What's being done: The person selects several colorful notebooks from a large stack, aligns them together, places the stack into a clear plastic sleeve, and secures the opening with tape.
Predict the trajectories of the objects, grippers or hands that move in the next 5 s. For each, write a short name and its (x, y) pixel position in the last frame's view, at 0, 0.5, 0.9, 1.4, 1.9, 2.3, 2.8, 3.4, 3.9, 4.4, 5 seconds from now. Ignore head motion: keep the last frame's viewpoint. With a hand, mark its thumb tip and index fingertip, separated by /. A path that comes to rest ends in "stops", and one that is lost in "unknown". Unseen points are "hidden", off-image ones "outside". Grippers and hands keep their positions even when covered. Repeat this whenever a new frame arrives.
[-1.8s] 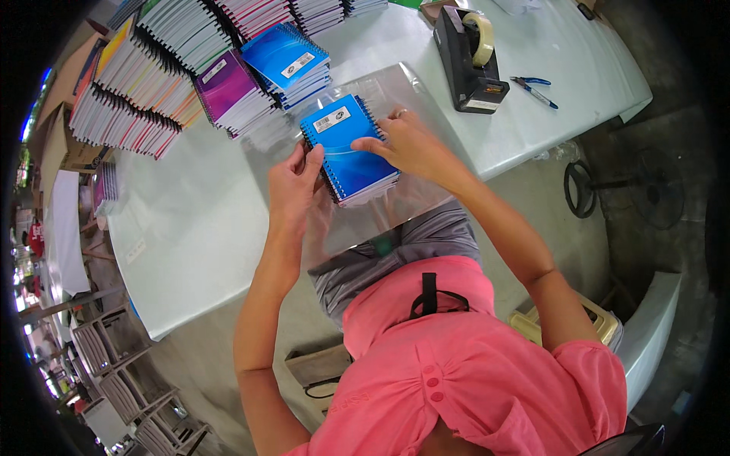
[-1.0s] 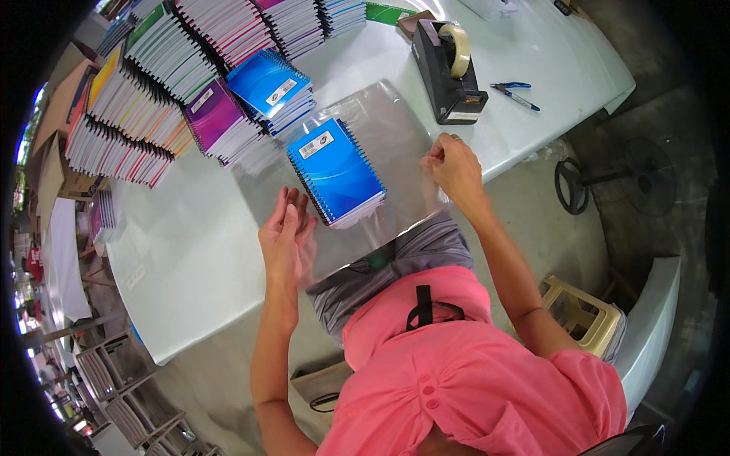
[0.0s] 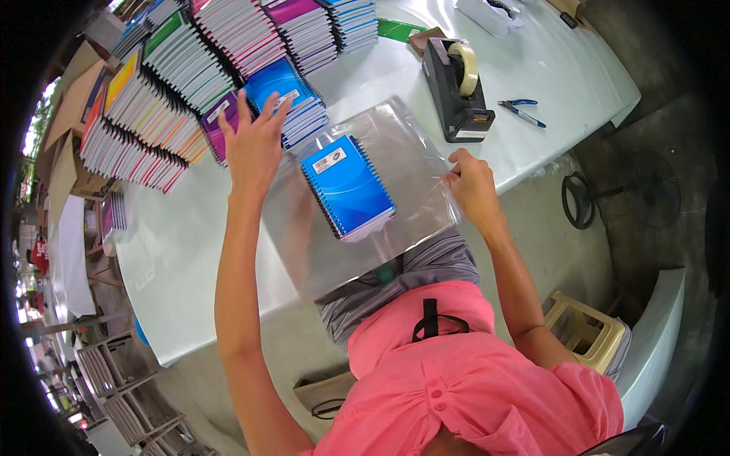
clear plastic wrapping sheet: (356, 194) (351, 188) (346, 194) (337, 196) (329, 206) (339, 193) (339, 195) (352, 193) (355, 194) (355, 196) (348, 189)
left hand: (282, 123)/(291, 101) (331, 169)/(291, 158) (336, 183)/(297, 169) (309, 235)/(282, 207) (314, 266)/(305, 240) (373, 274)/(397, 253) (268, 169)/(298, 135) (320, 192)/(347, 172) (330, 186)/(352, 165) (333, 172)/(355, 143) (332, 172)/(376, 113)
right hand: (444, 174)/(455, 163) (369, 218)/(363, 207) (396, 190)/(383, 175) (380, 211)/(363, 209) (377, 213)/(364, 213) (331, 226)/(349, 215) (339, 215)/(347, 214) (378, 203)/(359, 198) (396, 199)/(360, 198) (395, 198)/(358, 197) (473, 102)/(480, 111)

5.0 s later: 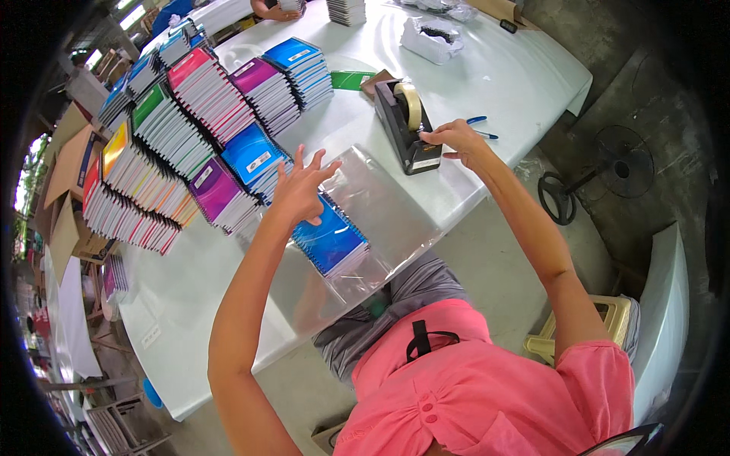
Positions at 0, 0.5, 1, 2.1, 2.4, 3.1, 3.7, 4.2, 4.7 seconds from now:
strip of clear tape: (420, 131) (443, 161) (324, 219) hidden hidden hidden hidden hidden hidden
left hand: (310, 221)/(339, 162) (312, 224)/(338, 161) (319, 222)/(332, 153) (311, 251)/(284, 230) (325, 275)/(265, 231) (335, 283)/(264, 226) (324, 279)/(301, 255) (327, 279)/(301, 250) (321, 272)/(306, 242)
right hand: (423, 133)/(432, 140) (442, 161)/(446, 164) (326, 238)/(336, 226) (331, 232)/(331, 198) (351, 256)/(333, 187) (284, 234)/(261, 229) (373, 244)/(345, 214) (366, 255)/(337, 220) (349, 266)/(332, 235)

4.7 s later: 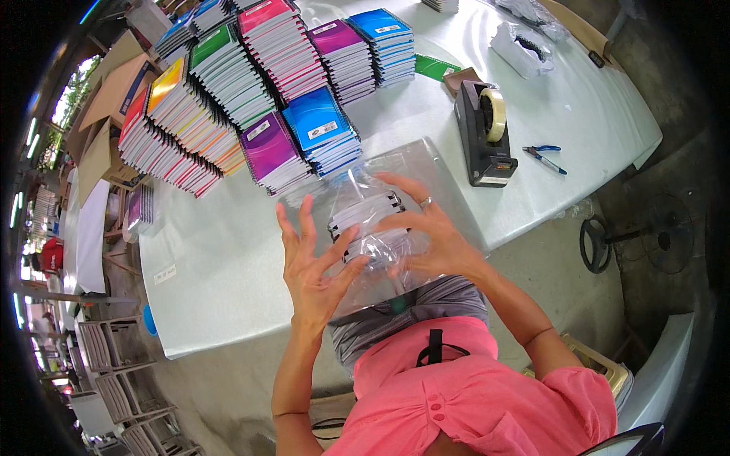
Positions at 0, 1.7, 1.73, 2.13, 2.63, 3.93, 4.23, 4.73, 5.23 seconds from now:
small bundle of spiral notebooks with blue top cover: (370, 226) (367, 221) (367, 221) (372, 227) (373, 229) (382, 230) stops
clear plastic wrapping sheet: (370, 223) (367, 217) (367, 217) (371, 221) (372, 226) (382, 230) stops
strip of clear tape: hidden hidden hidden hidden hidden (500, 143) (510, 169) (488, 211) (388, 254)
left hand: (360, 263)/(354, 230) (361, 236)/(345, 188) (363, 236)/(342, 185) (354, 223)/(358, 193) (356, 234)/(363, 207) (352, 260)/(366, 216) (351, 262)/(365, 217) (352, 261)/(367, 216) (359, 263)/(371, 218)
right hand: (391, 266)/(385, 232) (375, 225)/(378, 199) (375, 224)/(378, 196) (379, 227)/(359, 204) (380, 226)/(361, 212) (501, 150)/(499, 153) (518, 170)/(511, 168) (485, 212)/(485, 218) (389, 257)/(393, 276)

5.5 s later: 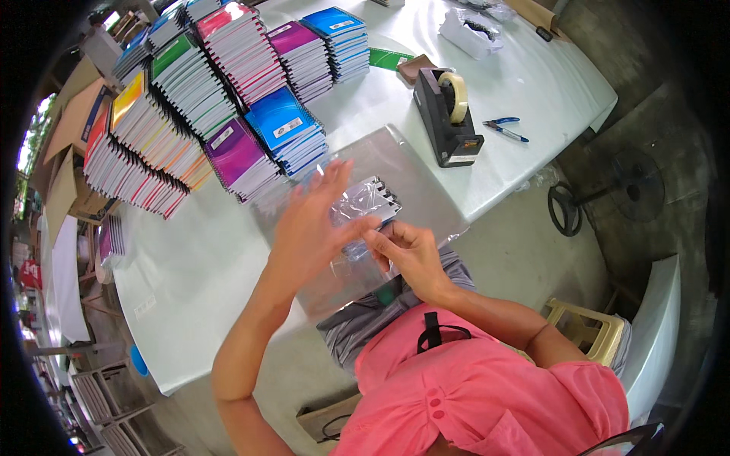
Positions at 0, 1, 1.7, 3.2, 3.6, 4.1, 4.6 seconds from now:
small bundle of spiral notebooks with blue top cover: (364, 213) (333, 207) (323, 212) (328, 213) (327, 210) (330, 210) (336, 214)
clear plastic wrapping sheet: (364, 213) (333, 207) (324, 204) (328, 211) (326, 206) (328, 205) (335, 210)
left hand: (363, 223)/(347, 173) (332, 272)/(265, 199) (268, 215)/(253, 177) (322, 247)/(316, 214) (318, 232)/(314, 204) (317, 211)/(319, 187) (320, 233)/(320, 191)
right hand: (369, 235)/(375, 252) (366, 229)/(339, 171) (379, 195)/(379, 200) (362, 234)/(339, 206) (343, 212)/(329, 199) (335, 201)/(327, 185) (344, 207)/(326, 196)

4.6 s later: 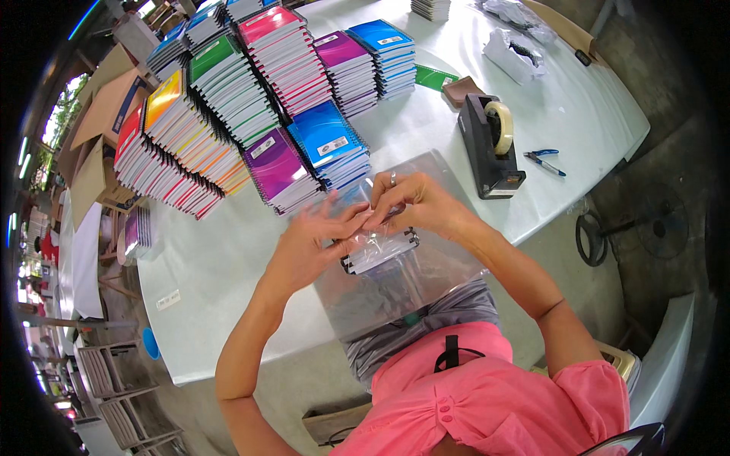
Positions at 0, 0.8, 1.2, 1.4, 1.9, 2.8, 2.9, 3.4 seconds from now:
clear plastic wrapping sheet: (376, 237) (384, 248) (385, 246) (384, 247) (388, 248) (390, 248) (390, 247) (384, 236)
strip of clear tape: hidden (510, 157) (514, 159) (508, 193) (423, 239) (390, 260) (392, 267) (385, 251)
left hand: (360, 258)/(362, 215) (364, 280)/(380, 234) (362, 279)/(379, 233) (360, 279)/(379, 233) (366, 276)/(383, 234) (368, 279)/(384, 234) (368, 278)/(385, 232) (378, 254)/(379, 200)
right hand: (386, 236)/(369, 223) (514, 157)/(515, 163) (521, 164)/(517, 164) (516, 191)/(514, 191) (429, 236)/(437, 259) (393, 263)/(404, 283) (396, 271)/(407, 287) (386, 265)/(398, 273)

